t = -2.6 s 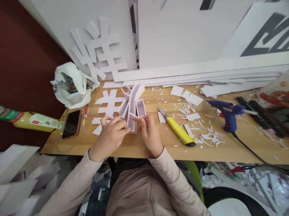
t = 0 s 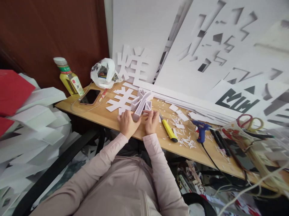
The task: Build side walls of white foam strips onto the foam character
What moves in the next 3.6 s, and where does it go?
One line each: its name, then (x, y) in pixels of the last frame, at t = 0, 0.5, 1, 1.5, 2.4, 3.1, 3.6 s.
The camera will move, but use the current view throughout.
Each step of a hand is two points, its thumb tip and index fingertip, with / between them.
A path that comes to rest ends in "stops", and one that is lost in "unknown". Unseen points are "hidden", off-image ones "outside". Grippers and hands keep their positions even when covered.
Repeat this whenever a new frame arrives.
left hand: (139, 118)/(134, 115) (135, 115)/(134, 110) (136, 115)/(134, 110) (136, 114)/(134, 110) (132, 112)/(131, 109) (133, 114)/(134, 113) (136, 110)/(136, 112)

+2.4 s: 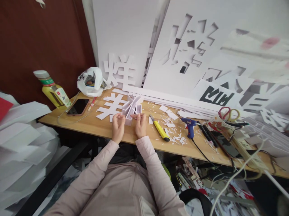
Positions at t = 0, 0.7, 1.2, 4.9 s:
white foam character with partial side walls: (123, 107) (123, 107) (123, 107) (130, 110)
left hand: (123, 117)/(121, 115) (123, 119)/(124, 118) (125, 115)/(126, 117) (183, 162)/(185, 163)
right hand: (139, 114)/(137, 117) (139, 114)/(137, 117) (142, 114)/(140, 117) (221, 172)/(215, 181)

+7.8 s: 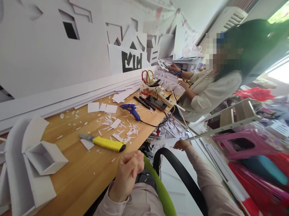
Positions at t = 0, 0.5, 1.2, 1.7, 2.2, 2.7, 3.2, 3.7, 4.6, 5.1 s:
white foam offcut strip: hidden hidden (164, 138) (162, 137) (161, 144) (160, 154) (161, 143) hidden hidden hidden
left hand: (142, 153)/(129, 175) (148, 146)/(139, 169) (165, 148)/(163, 139) (161, 129)/(167, 139) (162, 132)/(160, 148) (159, 139)/(162, 140) (165, 154)/(168, 150) (173, 173)/(177, 175) (142, 159)/(146, 144) unknown

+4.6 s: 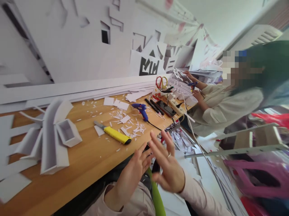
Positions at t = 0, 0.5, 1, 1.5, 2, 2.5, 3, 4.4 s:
white foam character with partial side walls: (36, 143) (36, 143) (33, 146) (33, 144) (34, 145) (33, 146) (48, 139) hidden
yellow utility knife: (114, 134) (114, 134) (114, 134) (114, 134) (114, 134) (114, 134) (122, 126) (127, 123)
left hand: (146, 152)/(151, 142) outside/(44, 191) (49, 166)/(46, 163) (48, 165)/(47, 164) (59, 161)/(44, 158) (64, 157)/(44, 150) (58, 164)/(43, 155) unknown
right hand: (149, 175)/(146, 144) (94, 143)/(85, 136) (61, 157)/(68, 163) (50, 158)/(64, 169) (61, 159)/(68, 171) (97, 144)/(93, 143) (122, 131)/(125, 125) (121, 132)/(118, 132)

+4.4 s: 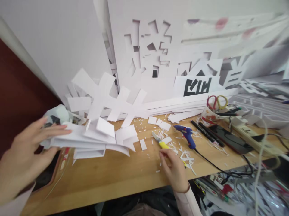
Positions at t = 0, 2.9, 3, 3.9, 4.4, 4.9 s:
white foam character with partial side walls: hidden hidden (111, 149) (119, 142) (119, 146) (119, 146)
small white foam rectangle: (143, 145) (149, 145) (148, 144) (167, 141) stops
right hand: (161, 155)/(159, 153) (153, 149)/(153, 145) (153, 150)/(153, 145) (143, 165)/(141, 163) (146, 164)/(142, 161) (143, 169)/(139, 164)

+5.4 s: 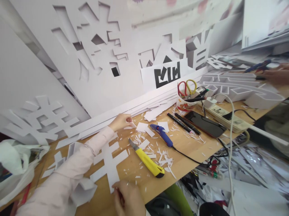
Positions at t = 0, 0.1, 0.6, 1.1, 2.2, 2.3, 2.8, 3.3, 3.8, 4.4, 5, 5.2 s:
yellow utility knife: (147, 160) (147, 160) (147, 160) (147, 160) (147, 160) (147, 160) (147, 160) (147, 160) (147, 160) (142, 154) (134, 179) (134, 180)
short white foam strip: (131, 124) (128, 125) hidden hidden hidden (42, 166) outside (86, 201) (96, 189) (108, 185) (116, 176) (114, 177)
left hand: (133, 126)/(132, 123) (127, 124)/(125, 123) (63, 192)/(71, 168) (78, 193)/(88, 172) (46, 164)/(64, 152) (30, 169)/(47, 155) (38, 210)/(51, 203) (85, 215)/(80, 184) (83, 194)/(99, 190) (100, 187)/(99, 183) (118, 174)/(120, 173) (119, 173)/(120, 173)
right hand: (117, 190)/(112, 188) (118, 191)/(112, 189) (116, 192)/(111, 191) (114, 194)/(111, 192) (113, 196)/(112, 192) (115, 195)/(114, 188) (110, 192)/(115, 184) (88, 207)/(89, 206) (104, 190)/(108, 189) (144, 159)/(145, 152) (137, 191)/(130, 170) (140, 194)/(130, 174)

